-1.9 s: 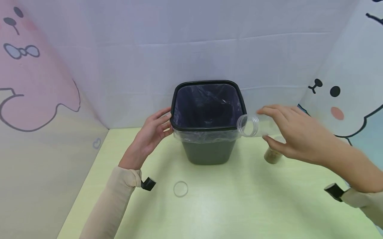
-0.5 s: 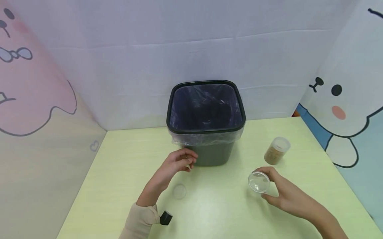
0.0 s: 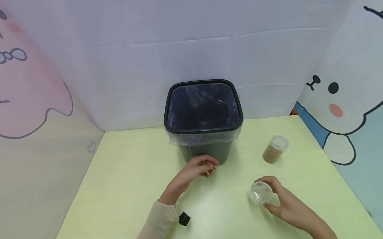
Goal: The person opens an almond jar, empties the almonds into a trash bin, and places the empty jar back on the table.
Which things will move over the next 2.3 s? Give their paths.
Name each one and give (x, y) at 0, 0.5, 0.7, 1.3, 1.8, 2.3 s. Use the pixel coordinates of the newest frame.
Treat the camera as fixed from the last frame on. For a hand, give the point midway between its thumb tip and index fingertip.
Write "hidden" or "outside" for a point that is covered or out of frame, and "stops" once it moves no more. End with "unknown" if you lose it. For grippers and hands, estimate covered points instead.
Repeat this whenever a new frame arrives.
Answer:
left hand: (215, 165) (228, 167) (230, 167) (240, 166) (246, 157) (250, 150)
right hand: (259, 194) (257, 198) (258, 197) (267, 187) (281, 166) (295, 154)

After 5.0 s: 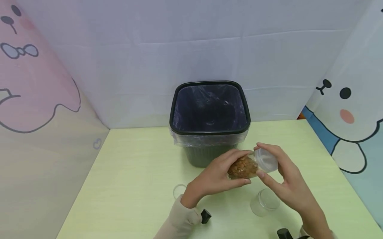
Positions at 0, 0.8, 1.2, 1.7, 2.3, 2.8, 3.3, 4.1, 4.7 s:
clear jar of almonds: (249, 165) (232, 166) (232, 169) (234, 173) (235, 175) (232, 177) (227, 178) (230, 172) (233, 165)
translucent almond jar lid: (266, 159) (252, 163) (252, 165) (252, 168) (251, 169) (250, 173) (246, 174) (244, 168) (246, 162)
left hand: (250, 167) (232, 169) (233, 173) (235, 176) (236, 176) (234, 179) (230, 181) (230, 173) (229, 166)
right hand: (258, 159) (247, 162) (245, 165) (243, 165) (243, 165) (242, 169) (240, 173) (238, 165) (239, 159)

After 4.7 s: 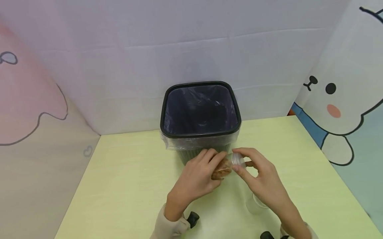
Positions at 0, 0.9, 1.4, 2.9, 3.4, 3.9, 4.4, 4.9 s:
clear jar of almonds: (226, 165) (219, 175) (223, 173) (221, 176) stops
translucent almond jar lid: (239, 161) (230, 170) (237, 167) (234, 172) stops
left hand: (222, 166) (225, 178) (224, 175) (220, 177) stops
right hand: (232, 159) (226, 167) (233, 164) (233, 164) (229, 170) (230, 173) (231, 168) (230, 173)

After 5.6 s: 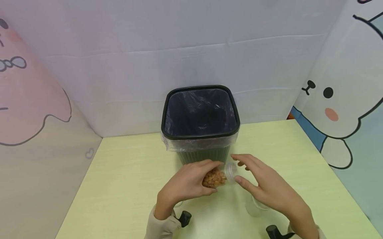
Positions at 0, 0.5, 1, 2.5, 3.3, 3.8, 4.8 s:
clear jar of almonds: (218, 175) (218, 176) (219, 175) (216, 179) (216, 180) (214, 180) (211, 179)
translucent almond jar lid: (232, 173) (232, 172) (232, 173) (229, 178) (230, 178) (227, 179) (225, 176)
right hand: (232, 168) (230, 172) (231, 174) (225, 180) (224, 179) (225, 182) (227, 184)

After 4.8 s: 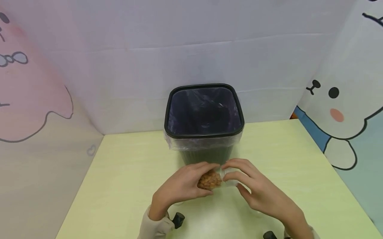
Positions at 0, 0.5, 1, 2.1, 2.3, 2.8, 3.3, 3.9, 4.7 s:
clear jar of almonds: (214, 179) (209, 176) (201, 171) (196, 168) (193, 168) (183, 153) (181, 147) (189, 119) (187, 108)
translucent almond jar lid: (229, 177) (226, 173) (224, 170) (212, 214) (215, 217) stops
left hand: (216, 180) (210, 178) (201, 173) (196, 171) (194, 170) (184, 157) (181, 150) (187, 121) (183, 107)
right hand: (230, 184) (226, 178) (225, 176) (213, 218) (215, 218) (226, 218) (244, 140) (235, 89) (229, 86)

